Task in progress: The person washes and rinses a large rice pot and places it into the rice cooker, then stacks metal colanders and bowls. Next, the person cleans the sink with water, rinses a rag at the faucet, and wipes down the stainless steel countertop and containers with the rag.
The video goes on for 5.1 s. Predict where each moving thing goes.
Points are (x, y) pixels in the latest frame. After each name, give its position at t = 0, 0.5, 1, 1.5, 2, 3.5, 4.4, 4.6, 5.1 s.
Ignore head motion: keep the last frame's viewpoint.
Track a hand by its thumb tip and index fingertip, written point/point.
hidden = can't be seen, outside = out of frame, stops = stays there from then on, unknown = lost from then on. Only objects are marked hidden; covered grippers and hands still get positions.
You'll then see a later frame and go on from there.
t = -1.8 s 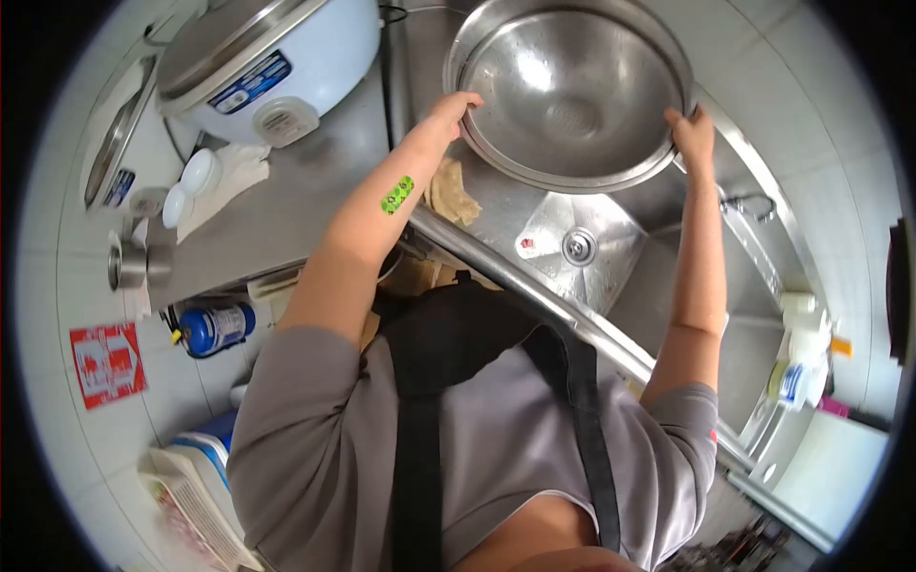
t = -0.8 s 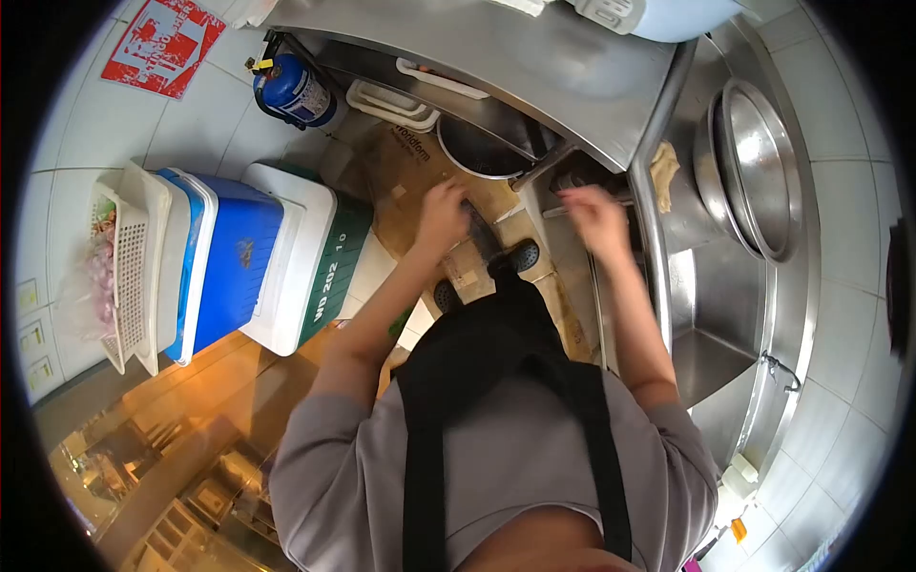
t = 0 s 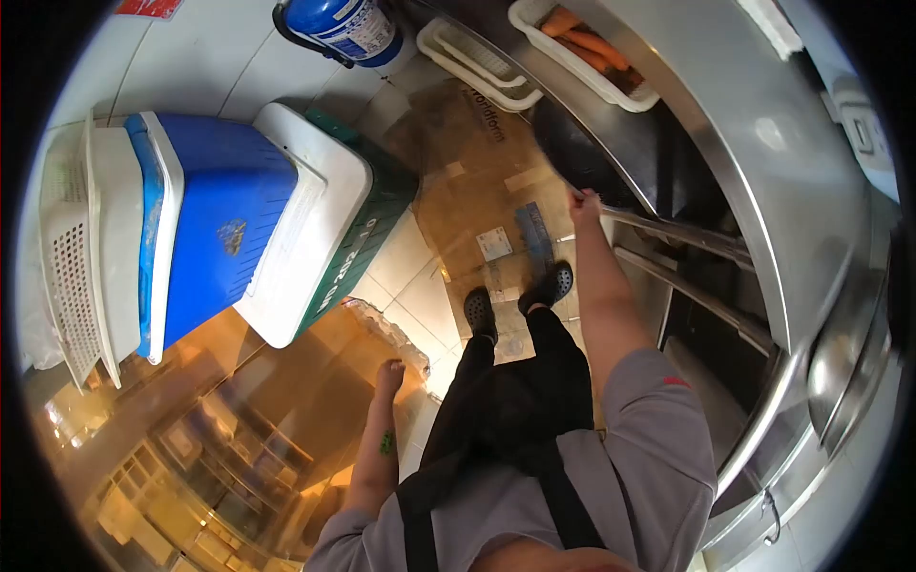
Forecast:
stack of steel bowls: (852, 365) (852, 365) (852, 365) (859, 372) (834, 483) (846, 382) (512, 353) (463, 283) (543, 194)
perforated steel colander: (584, 154) (478, 238) (522, 361) (852, 432) (864, 439) (791, 443) (500, 419) (427, 398) (511, 262)
left hand: (403, 364)/(400, 360) (403, 298)/(411, 286) (357, 510)/(367, 477) unknown
right hand: (584, 188)/(584, 188) (509, 302)/(503, 303) (822, 477)/(813, 450) (839, 456)/(834, 456) unknown

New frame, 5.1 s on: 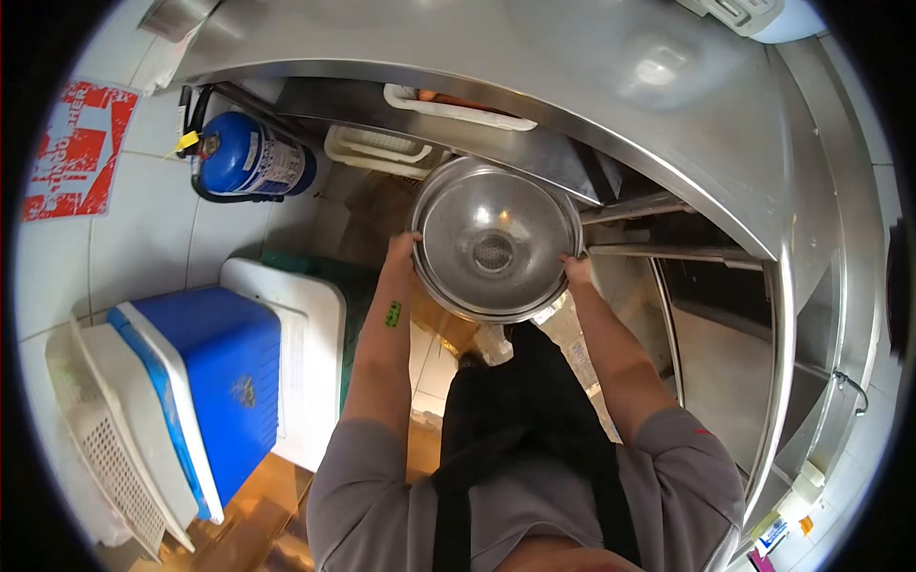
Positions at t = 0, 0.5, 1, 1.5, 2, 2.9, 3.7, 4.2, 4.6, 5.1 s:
stack of steel bowls: (495, 240) (492, 192) (507, 183) (507, 183) (507, 183) hidden hidden hidden hidden hidden
white pump bottle: (806, 490) (806, 490) (806, 490) (806, 490) (806, 490) (806, 490) (811, 492) (816, 483) (774, 484) (766, 483)
left hand: (420, 231)/(420, 232) (448, 221)/(474, 225) (452, 252)/(459, 262) (538, 327)/(537, 324) (800, 480)/(807, 465) (796, 430)/(812, 414) (794, 415)/(802, 401) (795, 413)/(801, 401) (795, 413)/(802, 399) (798, 415)/(808, 398)
right hand: (561, 256)/(568, 250) (541, 204)/(546, 210) (578, 360)/(582, 351) (676, 497)/(676, 491) (756, 553)/(760, 538) (776, 547)/(775, 551) (806, 490)/(802, 499) (810, 472)/(800, 497) (749, 463)/(745, 457) (768, 486)/(776, 474)

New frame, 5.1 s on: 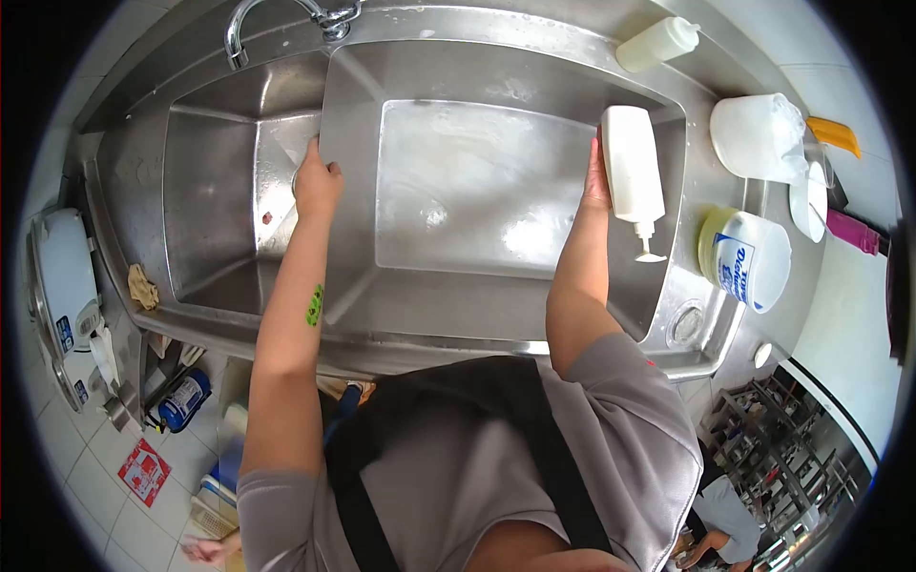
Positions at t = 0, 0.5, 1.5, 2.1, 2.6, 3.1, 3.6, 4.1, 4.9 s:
white pump bottle: (631, 169) (465, 141) (314, 148) (313, 131) (298, 144) (302, 130) (296, 134) (295, 125) (293, 125)
left hand: (334, 164)/(315, 138) (479, 186)/(482, 150) (250, 91)/(267, 88) (237, 96)/(245, 95) (216, 78)/(229, 84) (223, 70)/(238, 71) (257, 113)/(268, 93) (281, 115)/(274, 91) (278, 113)/(272, 98)
right hand: (638, 171)/(627, 142) (490, 114)/(462, 95) (251, 159)/(260, 93) (279, 165)/(264, 103) (259, 168)/(258, 98) (263, 164)/(265, 91) (260, 157)/(258, 89) (261, 152)/(268, 69) (267, 164)/(274, 69)

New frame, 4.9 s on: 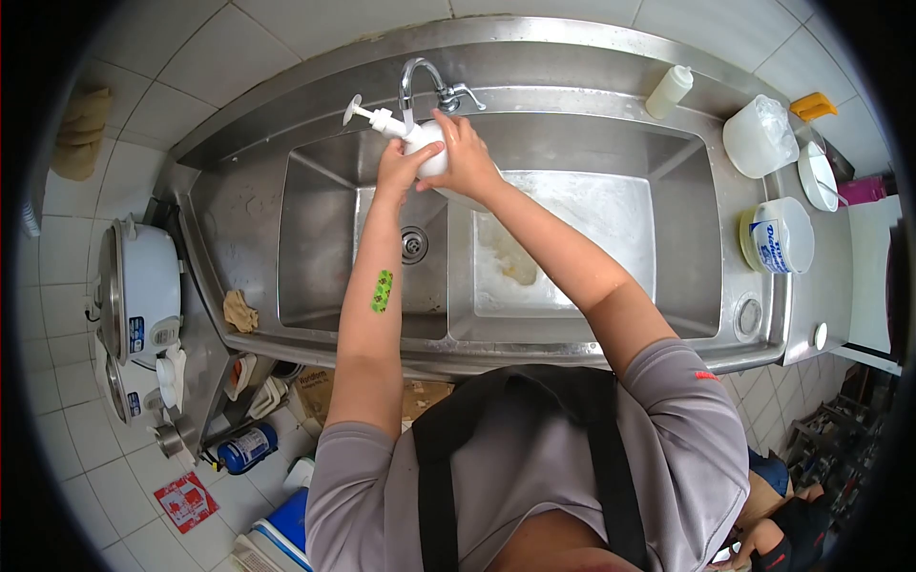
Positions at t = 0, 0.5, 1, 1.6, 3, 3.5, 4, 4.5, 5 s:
white pump bottle: (441, 162) (487, 173) (637, 220) (647, 225) (715, 100) stops
left hand: (438, 146)/(424, 140) (428, 128)/(433, 124) (639, 148)/(637, 146) (689, 155)/(693, 154) (492, 126)/(484, 122) (458, 77)/(465, 80) (457, 191)/(443, 185) (458, 189)/(449, 194) (461, 189)/(450, 192)
right hand: (426, 184)/(441, 112) (471, 202)/(488, 136) (643, 247)/(691, 184) (687, 214)/(656, 185) (684, 115)/(738, 123) (613, 194)/(614, 187) (564, 243)/(563, 237) (554, 244)/(560, 241) (570, 219)/(568, 220)

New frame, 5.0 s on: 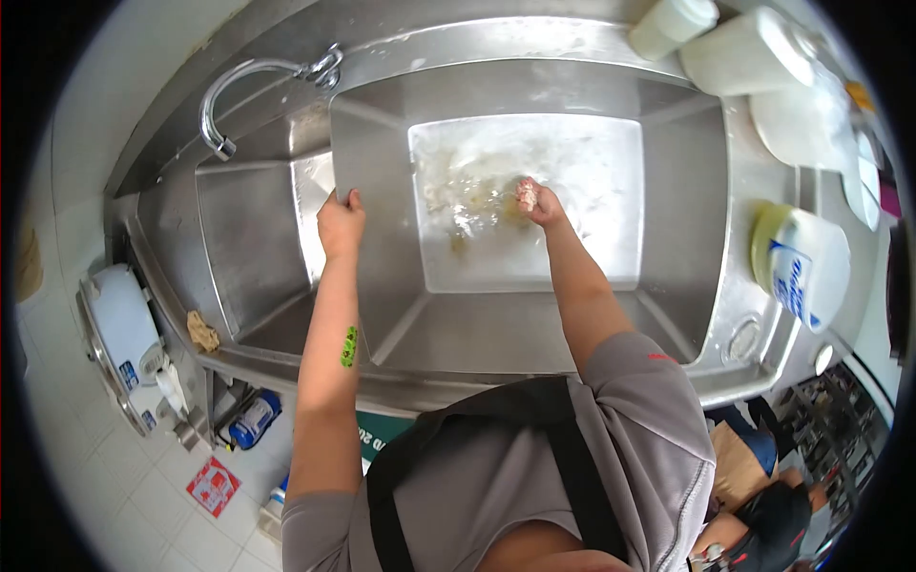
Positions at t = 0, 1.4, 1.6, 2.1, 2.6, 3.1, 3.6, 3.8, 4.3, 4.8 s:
handful of food scraps: hidden hidden hidden hidden hidden hidden (513, 202) (526, 176) (841, 90) hidden
right hand: (528, 183)/(526, 184) (557, 159)/(576, 156) (488, 162)/(504, 156) (473, 260)/(467, 253) (523, 190)/(528, 189) (515, 205)/(521, 205) (510, 198)/(506, 193) (529, 179)/(522, 173) (834, 79)/(829, 70) (616, 185)/(621, 191)

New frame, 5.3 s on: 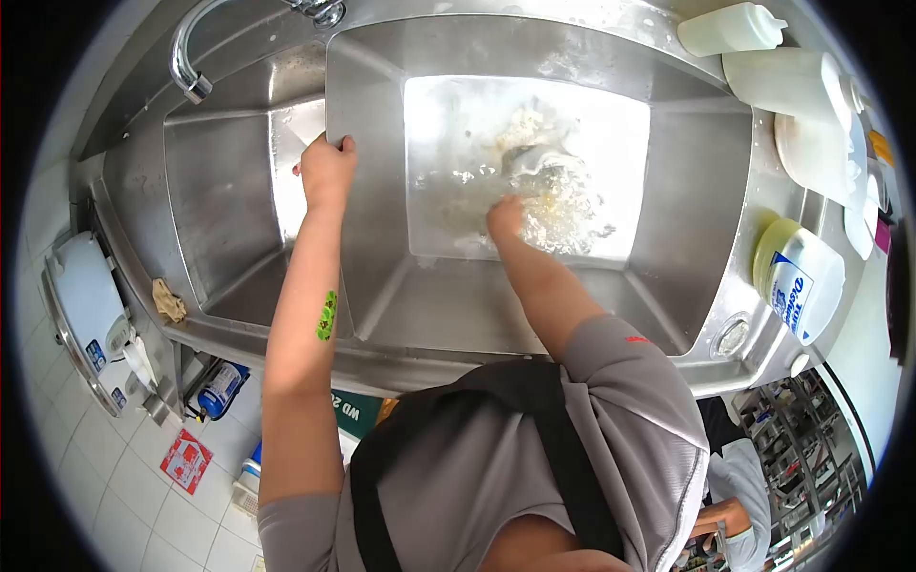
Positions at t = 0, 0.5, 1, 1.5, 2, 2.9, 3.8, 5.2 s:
left hand: (349, 139)/(341, 145) (348, 139)/(340, 145) (348, 138)/(340, 144) (348, 138)/(341, 144) (347, 139)/(336, 139) (347, 137)/(337, 140) (346, 136)/(337, 136) (321, 194)/(315, 184)
right hand: (497, 203)/(505, 203) (472, 242)/(466, 240) (521, 163)/(526, 163) (513, 169)/(519, 167) (588, 144)/(581, 142) (606, 140)/(610, 138) (520, 175)/(523, 170) unknown

